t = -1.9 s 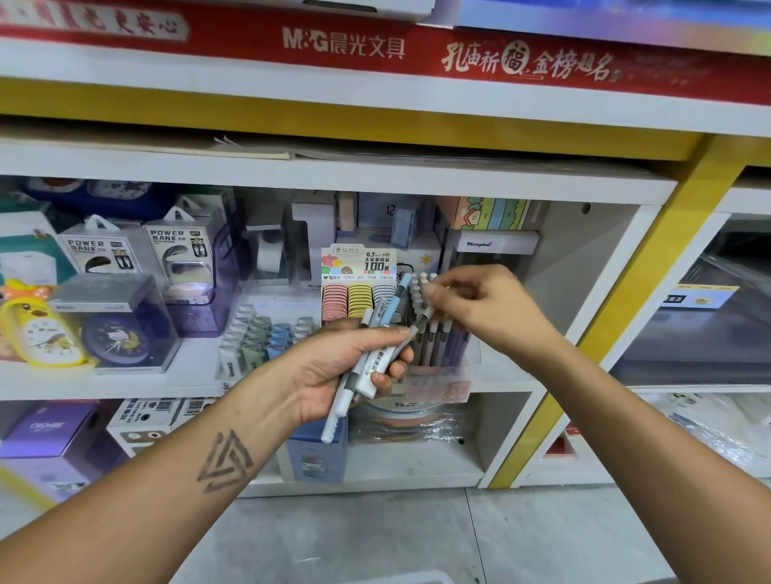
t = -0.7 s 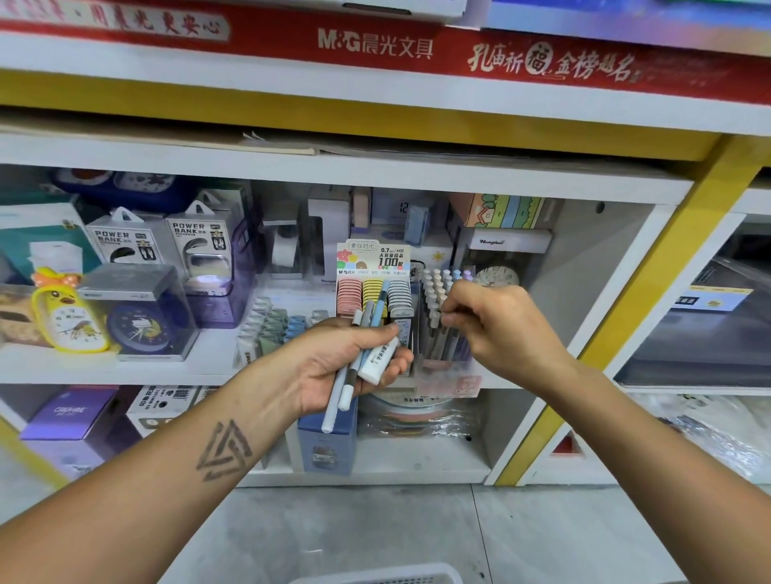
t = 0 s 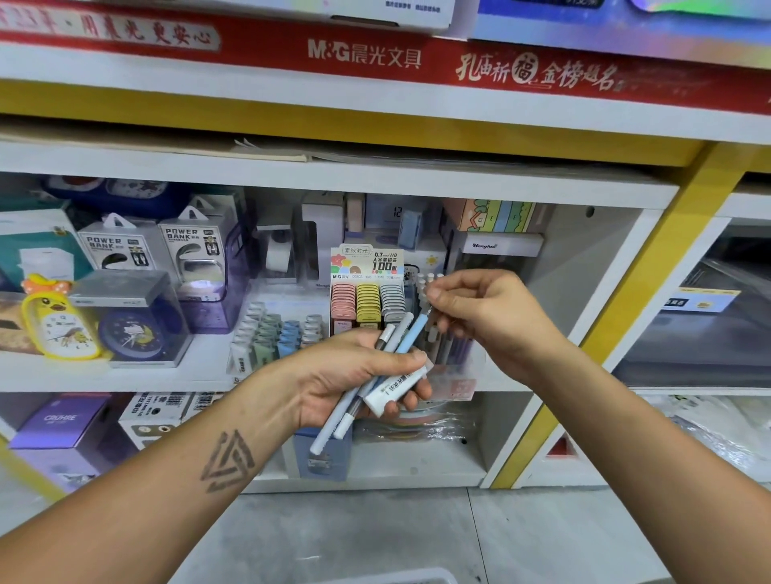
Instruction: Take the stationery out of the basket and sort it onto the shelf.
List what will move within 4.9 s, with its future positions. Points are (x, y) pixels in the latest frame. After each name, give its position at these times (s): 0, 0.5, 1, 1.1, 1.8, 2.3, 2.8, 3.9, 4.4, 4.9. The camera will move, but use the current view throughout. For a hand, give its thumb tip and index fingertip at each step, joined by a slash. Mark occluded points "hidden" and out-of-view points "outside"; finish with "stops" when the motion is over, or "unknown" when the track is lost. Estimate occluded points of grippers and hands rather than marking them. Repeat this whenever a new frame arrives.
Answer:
light blue pen: (410, 337) (463, 325) (461, 341) (461, 340) hidden hidden hidden hidden hidden hidden
blue-gray pen with white ends: (349, 394) (346, 379) (351, 381) (351, 382) (337, 375) (223, 357) (161, 357) (150, 366) stops
pale gray pen with white ends: (371, 382) (370, 368) (376, 374) (376, 375) (367, 360) (249, 325) (171, 317) (151, 295) stops
white eraser: (396, 387) (390, 365) (401, 362) (401, 362) (400, 346) (321, 319) (285, 315) (257, 296) (254, 295) (249, 299)
pale green eraser: hidden hidden (384, 327) (384, 327) (365, 315) hidden hidden (176, 319) stops
left hand: (428, 366)/(426, 369) (396, 360)/(411, 361) (410, 362)/(419, 359) (412, 362)/(420, 358) (391, 333)/(401, 341) (276, 314)/(265, 323) (198, 316)/(188, 316) (177, 316)/(187, 322) stops
right hand: (438, 290)/(435, 290) (475, 298)/(486, 298) (469, 311)/(476, 315) (468, 311)/(476, 315) (410, 313)/(409, 308) (338, 299)/(343, 293) (303, 322)/(291, 307) (262, 292)/(259, 289) (257, 294)/(255, 291) (254, 294)/(250, 291)

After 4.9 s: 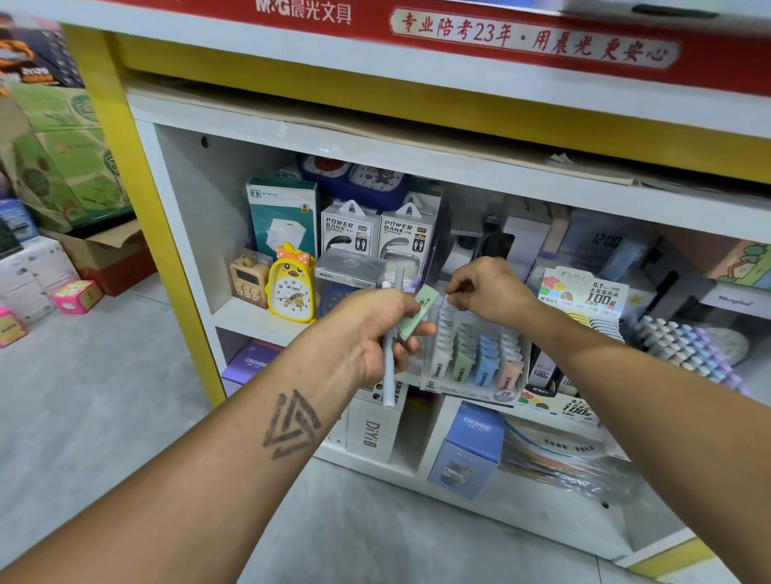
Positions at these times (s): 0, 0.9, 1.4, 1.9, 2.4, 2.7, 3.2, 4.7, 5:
blue-gray pen with white ends: (389, 352) (380, 350) (380, 350) (385, 363) (403, 393) (411, 407) (419, 366) hidden (473, 379)
pale gray pen with white ends: (399, 283) (386, 274) (386, 272) (396, 293) (406, 311) (410, 320) (435, 289) hidden (503, 348)
pale green eraser: (417, 312) (407, 306) (406, 304) (415, 324) (423, 341) (424, 331) (474, 304) (469, 323) hidden
left hand: (414, 313)/(425, 314) (403, 307)/(415, 307) (401, 305)/(414, 305) (408, 335)/(411, 337) (428, 363)/(417, 349) (421, 349)/(418, 339) (460, 315)/(449, 311) (442, 333)/(428, 329) (536, 345)/(552, 349)
right hand: (454, 299)/(451, 294) (450, 299)/(446, 295) (454, 299)/(449, 294) (452, 300)/(448, 294) (454, 306)/(450, 299) (459, 301)/(449, 293) (484, 296)/(484, 292) (480, 308)/(466, 300) (521, 302)/(514, 290)

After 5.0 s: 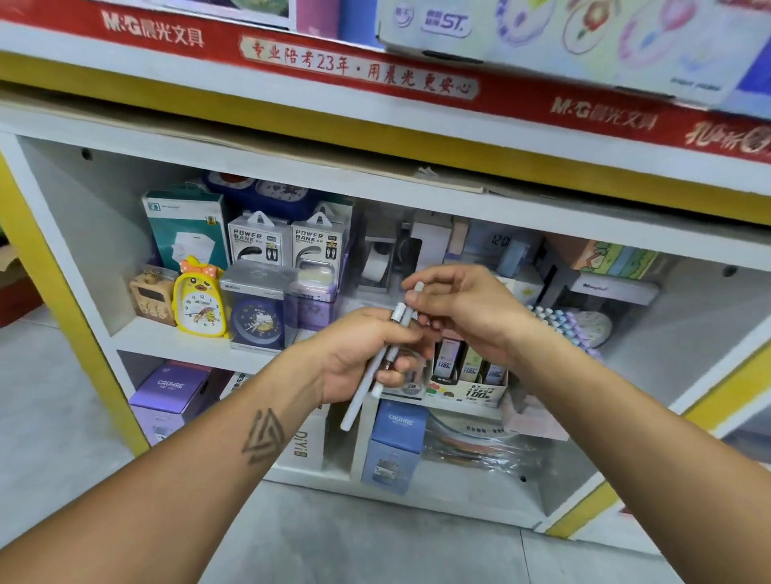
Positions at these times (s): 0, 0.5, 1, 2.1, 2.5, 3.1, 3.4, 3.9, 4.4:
blue-gray pen with white ends: (369, 374) (434, 381) (471, 367) (526, 379) (578, 367) (590, 391) hidden hidden hidden
pale gray pen with white ends: (395, 343) (518, 346) (603, 347) hidden hidden hidden hidden hidden hidden
left hand: (422, 338)/(437, 340) (494, 359)/(504, 354) (499, 318)/(506, 334) (545, 365)/(547, 349) (543, 357)/(545, 353) (539, 399)/(533, 401) (532, 392)/(531, 399) (446, 518)/(448, 507) outside
right hand: (408, 300)/(404, 289) (540, 344)/(530, 325) (614, 324)/(612, 297) (587, 346)/(583, 339) (632, 320)/(634, 312) (599, 368)/(606, 371) (587, 370)/(579, 368) (498, 533)/(497, 549) outside

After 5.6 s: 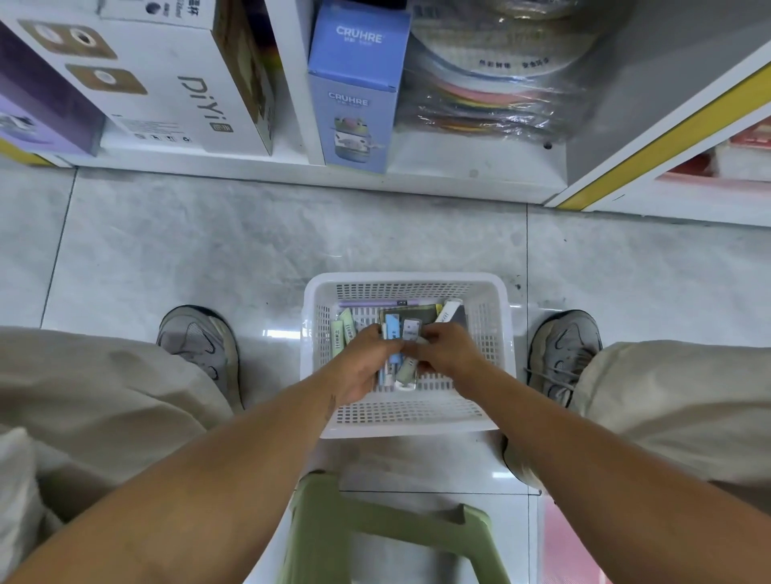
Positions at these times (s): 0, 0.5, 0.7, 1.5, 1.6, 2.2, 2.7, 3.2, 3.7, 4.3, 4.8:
dark pencil lead case with white cap: (459, 315) (452, 317) (449, 318) (429, 360) (418, 359) (427, 317) outside hidden outside hidden hidden
dark pencil lead case with lilac label: (410, 352) (373, 362) (374, 361) (367, 354) (365, 353) (359, 347) (421, 86) outside hidden hidden hidden
pale pink pen: hidden hidden hidden (385, 391) (376, 391) (387, 379) (468, 175) outside outside hidden hidden
white eraser: hidden hidden hidden hidden hidden (365, 312) outside hidden hidden hidden outside
pale green eraser: hidden (391, 345) (393, 350) hidden hidden hidden (455, 8) hidden hidden hidden outside
blue eraser: (393, 335) (389, 320) (389, 323) (380, 322) stops
white eraser: (447, 313) (447, 313) (436, 319) (399, 348) (399, 348) (399, 348) (399, 348) hidden hidden hidden hidden
left hand: (415, 346)/(419, 338) (408, 357)/(397, 342) (403, 368)/(395, 340) (362, 364)/(359, 354) (347, 360)/(348, 354) (381, 336)/(380, 326) (484, 103)/(479, 37) unknown
right hand: (404, 348)/(409, 350) (455, 329)/(460, 321) (437, 331)/(452, 328) (415, 365)/(426, 357) (407, 361)/(416, 357) (429, 315)/(434, 302) outside unknown

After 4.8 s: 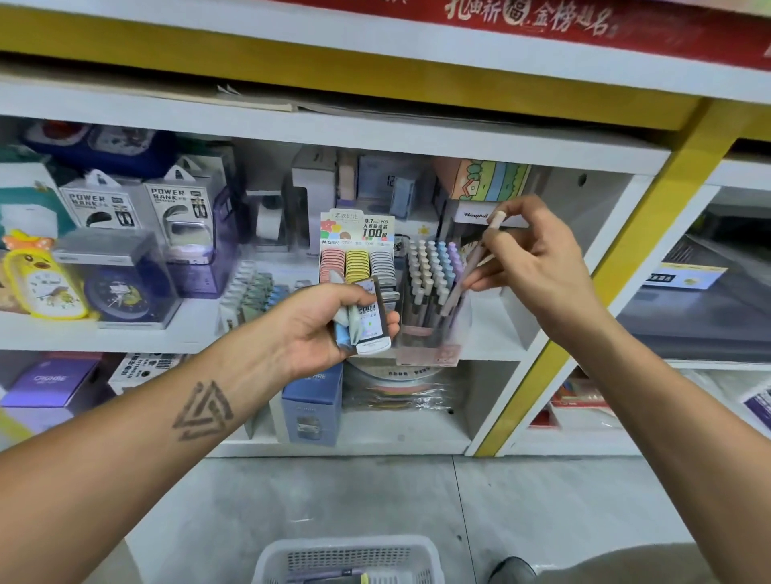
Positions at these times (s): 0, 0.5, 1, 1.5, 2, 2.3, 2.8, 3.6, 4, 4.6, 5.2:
dark pencil lead case with lilac label: (371, 317) (369, 313) (371, 312) (373, 273) (423, 285) (391, 286) (382, 290) hidden hidden hidden hidden
pale pink pen: (472, 264) (432, 306) (422, 311) hidden hidden hidden hidden hidden hidden hidden hidden
white eraser: (357, 323) (352, 326) (354, 331) (353, 315) (342, 308) (301, 291) (313, 311) (368, 315) (355, 287) (320, 270) (296, 255)
pale green eraser: (353, 323) (349, 327) (350, 334) (347, 320) (336, 310) (293, 295) (303, 319) (347, 327) (317, 333) (240, 301) (193, 293)
white eraser: (341, 307) (335, 308) (337, 300) (323, 284) (318, 300) (273, 290) (285, 307) (326, 292) (303, 299) (217, 287) (147, 275)
blue eraser: (342, 334) (337, 332) (334, 335) (329, 323) (321, 317) (274, 305) (279, 322) (319, 323) (294, 331) (223, 303) (165, 306)
left hand: (374, 309)/(379, 303) (369, 306)/(378, 296) (372, 306)/(378, 290) (362, 289)/(366, 282) (350, 289)/(351, 287) (305, 275)/(312, 273) (313, 293)/(322, 284) (363, 306)/(368, 288) (339, 310)/(344, 304) (238, 282)/(251, 273) (183, 283)/(198, 273)
right hand: (494, 237)/(490, 227) (440, 286)/(435, 283) (429, 295)/(422, 291) (410, 275)/(401, 266) (443, 256)/(442, 243) (405, 258)/(402, 245) (390, 265)/(391, 258) (355, 280)/(357, 280) (379, 269)/(374, 263) (342, 258)/(329, 246) (307, 240)/(301, 239)

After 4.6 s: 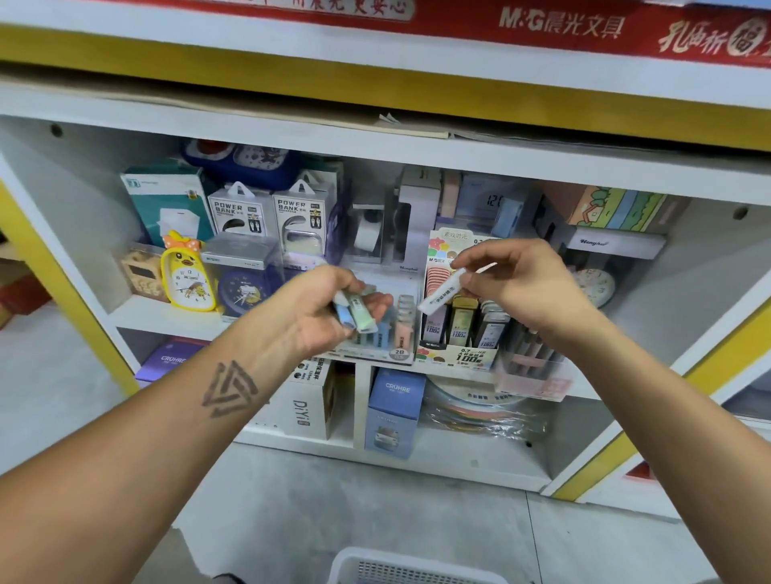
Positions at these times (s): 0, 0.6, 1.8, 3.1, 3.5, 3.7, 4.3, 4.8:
white eraser: (442, 291) (409, 273) hidden hidden hidden hidden hidden hidden
pale green eraser: (360, 313) (318, 302) (355, 273) (368, 286) hidden hidden hidden hidden
white eraser: (341, 299) (281, 281) (313, 273) (308, 287) (319, 283) (337, 284) (385, 251) (405, 276)
blue eraser: (345, 314) (293, 312) (317, 303) (303, 311) (305, 314) (314, 310) (314, 306) (338, 308)
left hand: (361, 295)/(371, 287) (311, 291)/(322, 283) (347, 271)/(345, 257) (311, 281)/(326, 273) (327, 280)/(335, 274) (344, 278)/(354, 278) (310, 293)/(324, 286) (330, 297)/(333, 286)
right hand: (465, 281)/(454, 269) (421, 258)/(416, 257) (359, 269)/(358, 286) (382, 273)/(373, 272) (356, 255)/(350, 259) (337, 251)/(337, 258) (395, 240)/(390, 236) (413, 271)/(404, 271)

